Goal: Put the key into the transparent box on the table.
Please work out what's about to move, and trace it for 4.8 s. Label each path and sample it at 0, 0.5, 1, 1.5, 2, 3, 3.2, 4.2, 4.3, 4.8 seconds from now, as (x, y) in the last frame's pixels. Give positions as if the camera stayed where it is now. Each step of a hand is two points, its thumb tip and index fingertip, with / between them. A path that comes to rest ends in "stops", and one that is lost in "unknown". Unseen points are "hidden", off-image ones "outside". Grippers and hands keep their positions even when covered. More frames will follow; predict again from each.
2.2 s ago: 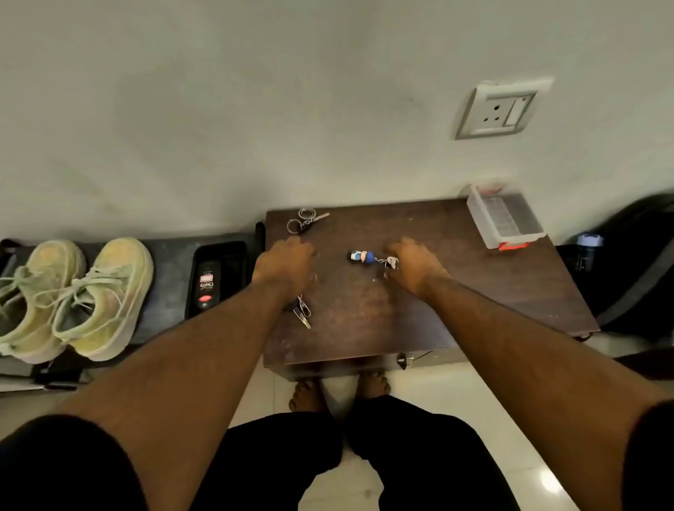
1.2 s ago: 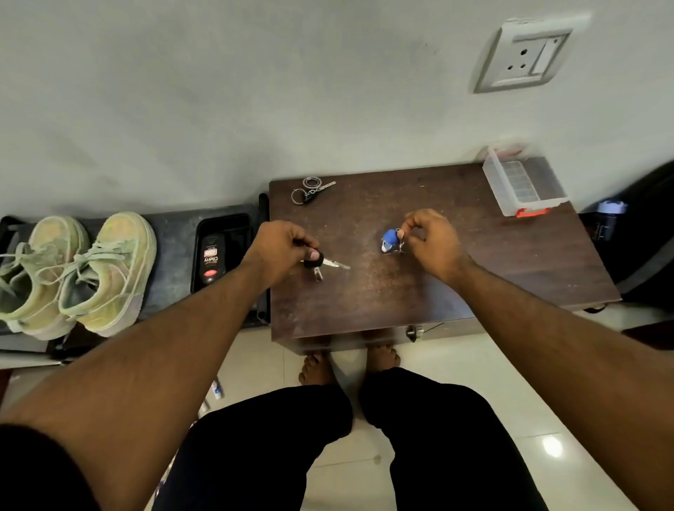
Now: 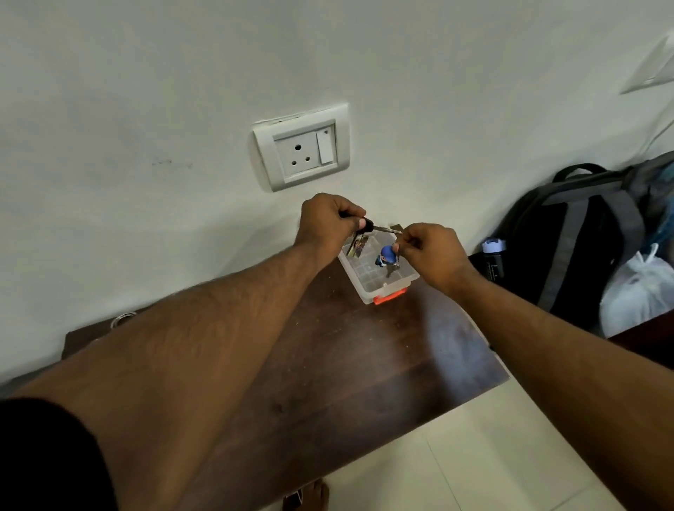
black-headed key bunch with tag: (364, 229) (361, 252) (357, 259) stops
keys with blue figure keychain: (389, 257) (387, 270) (379, 280) stops
black key with metal rings: (123, 319) (123, 319) (123, 319) (123, 319) (120, 339) (183, 278) (270, 239) (366, 256) (367, 262) (368, 269)
left hand: (359, 222)/(358, 213) (362, 235)/(363, 230) (344, 232)/(349, 227) (172, 335)/(176, 320) (91, 394)/(77, 381) (208, 360)/(188, 342) (289, 342)/(269, 313) (325, 335)/(305, 303) stops
right hand: (398, 246)/(398, 254) (384, 258)/(385, 254) (375, 260)/(372, 262) (245, 297)/(247, 291) (116, 353)/(113, 328) (191, 246)/(196, 248) (288, 205)/(287, 211) (372, 232)/(364, 238) (372, 239)/(363, 246) (373, 236)/(363, 234)

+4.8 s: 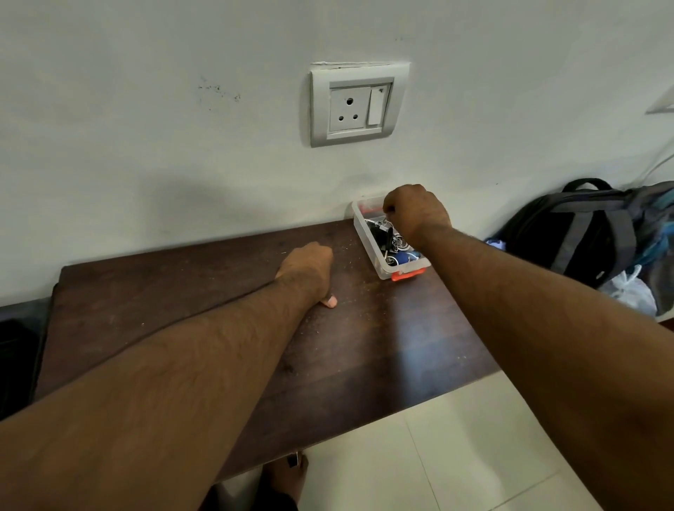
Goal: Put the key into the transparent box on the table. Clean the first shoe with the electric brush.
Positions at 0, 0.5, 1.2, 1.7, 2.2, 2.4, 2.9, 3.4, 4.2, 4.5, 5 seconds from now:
left hand: (339, 302)/(319, 267) (167, 360)/(152, 316) outside outside outside outside outside outside outside outside outside
right hand: (399, 212)/(388, 210) (249, 294)/(247, 282) outside outside outside outside outside outside outside outside outside

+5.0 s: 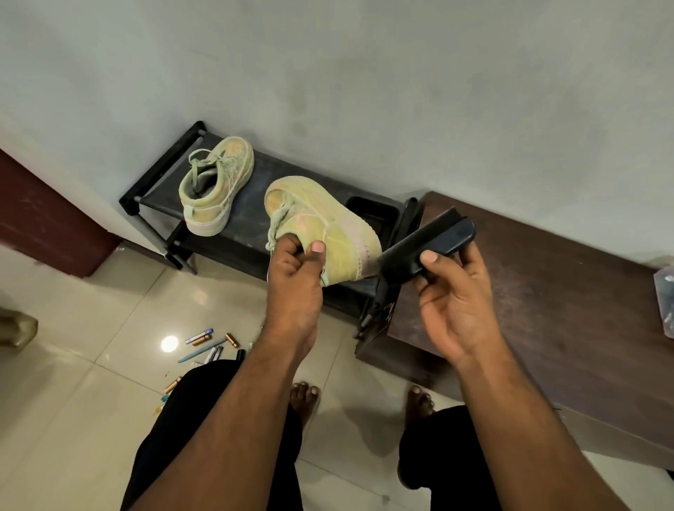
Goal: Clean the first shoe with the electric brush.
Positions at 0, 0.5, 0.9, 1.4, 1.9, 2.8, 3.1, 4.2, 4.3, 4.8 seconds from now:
pale yellow-green sneaker: (321, 230) (316, 224) (309, 227) (301, 228) (298, 230) (313, 236) (316, 235) (325, 221) stops
black shoe brush with red logo: (423, 248) (403, 248) (375, 248) (362, 256) (353, 262) (360, 266) (366, 264) (361, 261) (360, 263) (363, 252)
left hand: (320, 241)/(324, 228) (322, 240)/(324, 229) (321, 241)/(330, 234) (305, 236)/(314, 235) (299, 235)/(306, 232) (289, 236)/(309, 231) (281, 233)/(314, 228) (267, 214)/(333, 216) (265, 215)/(331, 215) (272, 220)/(334, 217)
right hand: (419, 257)/(438, 221) (399, 281)/(411, 225) (357, 277)/(372, 230) (357, 290)/(348, 249) (352, 291)/(341, 253) (349, 291)/(353, 253) (353, 288)/(364, 246) (353, 292)/(376, 242) (353, 293)/(373, 244) (351, 281)/(372, 237)

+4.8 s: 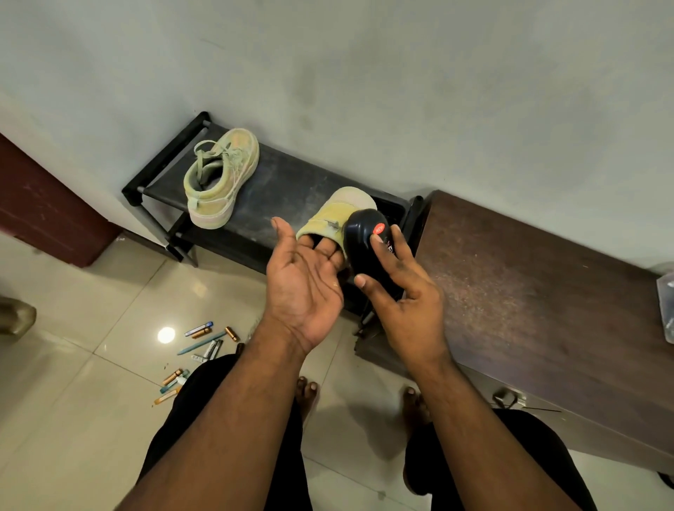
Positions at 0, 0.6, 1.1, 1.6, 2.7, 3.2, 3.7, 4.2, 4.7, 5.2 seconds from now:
pale yellow-green sneaker: (335, 216) (337, 212) (342, 215) (321, 211) (312, 206) (327, 203) (340, 200) (351, 206) stops
black shoe brush with red logo: (372, 250) (367, 254) (370, 249) (371, 255) (383, 245) (394, 251) (392, 259) (382, 241) (380, 234) (375, 235)
left hand: (282, 215)/(343, 214) (286, 217)/(340, 215) (291, 218)/(346, 216) (296, 213)/(346, 211) (312, 216)/(373, 226) (343, 214)/(367, 230) (341, 226)/(359, 239) (351, 227)/(369, 237) (344, 225)/(368, 246) (342, 228)/(361, 253)
right hand: (359, 279)/(381, 236) (359, 284)/(380, 240) (369, 280)/(386, 237) (373, 284)/(384, 242) (374, 272)/(391, 231) (382, 271)/(405, 227) (386, 272)/(400, 230) (380, 257)/(389, 214) (375, 248)/(380, 210) (370, 253)/(376, 211)

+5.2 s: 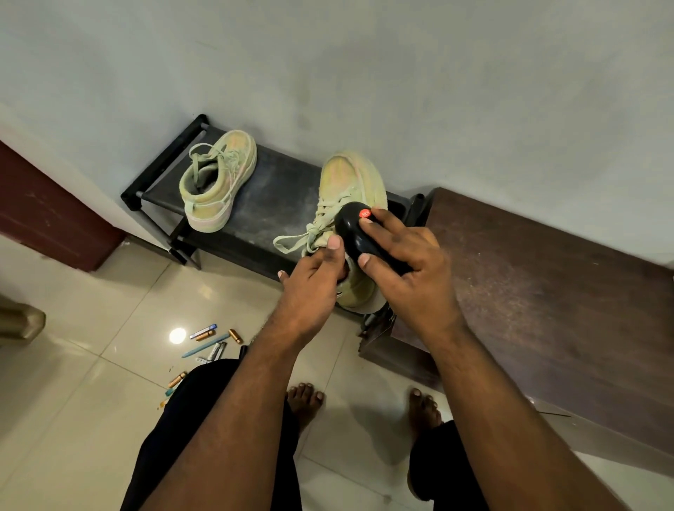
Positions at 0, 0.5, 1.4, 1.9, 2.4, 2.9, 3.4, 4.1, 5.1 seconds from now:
pale yellow-green sneaker: (347, 211) (345, 210) (365, 219) (362, 220) (355, 218) (352, 213) (355, 214) (355, 218) (364, 235)
black shoe brush with red logo: (368, 236) (376, 247) (386, 247) (394, 244) (403, 250) (380, 226) (390, 234) (398, 235) (409, 211)
left hand: (333, 230)/(356, 254) (329, 225)/(357, 253) (357, 267)/(365, 276) (358, 279)/(362, 284) (357, 269)/(369, 263) (358, 276)/(368, 280) (356, 280)/(357, 307) (357, 279)/(361, 306) (372, 270)/(354, 304)
right hand: (363, 256)/(368, 211) (377, 266)/(379, 226) (388, 261)/(386, 227) (397, 254)/(397, 219) (403, 257)/(405, 223) (366, 244)/(380, 205) (379, 249)/(385, 216) (385, 248)/(396, 214) (405, 233)/(443, 175)

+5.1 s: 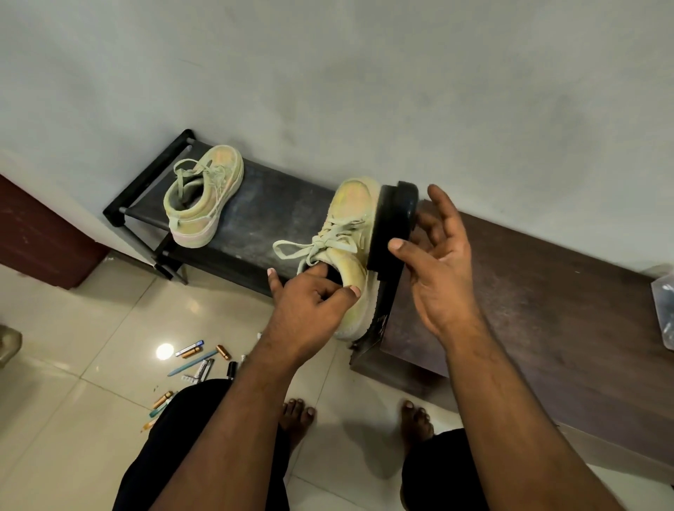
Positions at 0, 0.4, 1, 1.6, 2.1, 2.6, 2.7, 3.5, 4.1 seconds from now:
pale yellow-green sneaker: (349, 250) (339, 245) (325, 234) (310, 227) (310, 225) (319, 225) (319, 225) (309, 234) (342, 235)
black shoe brush with red logo: (393, 225) (367, 246) (368, 266) (380, 261) (365, 267) (373, 274) (376, 259) (380, 274) (410, 257)
left hand: (357, 285)/(340, 320) (353, 277)/(346, 312) (342, 258)/(345, 279) (333, 254)/(347, 251) (338, 257)/(350, 266) (342, 254)/(354, 259) (347, 257)/(357, 265) (302, 243)/(307, 231) (332, 257)/(323, 282)
right hand: (390, 248)/(425, 190) (361, 266)/(376, 212) (357, 261)/(384, 218) (366, 247)/(402, 214) (361, 247)/(390, 218) (366, 260)/(394, 225) (362, 245)/(395, 211) (368, 275)/(391, 222) (420, 239)/(402, 235)

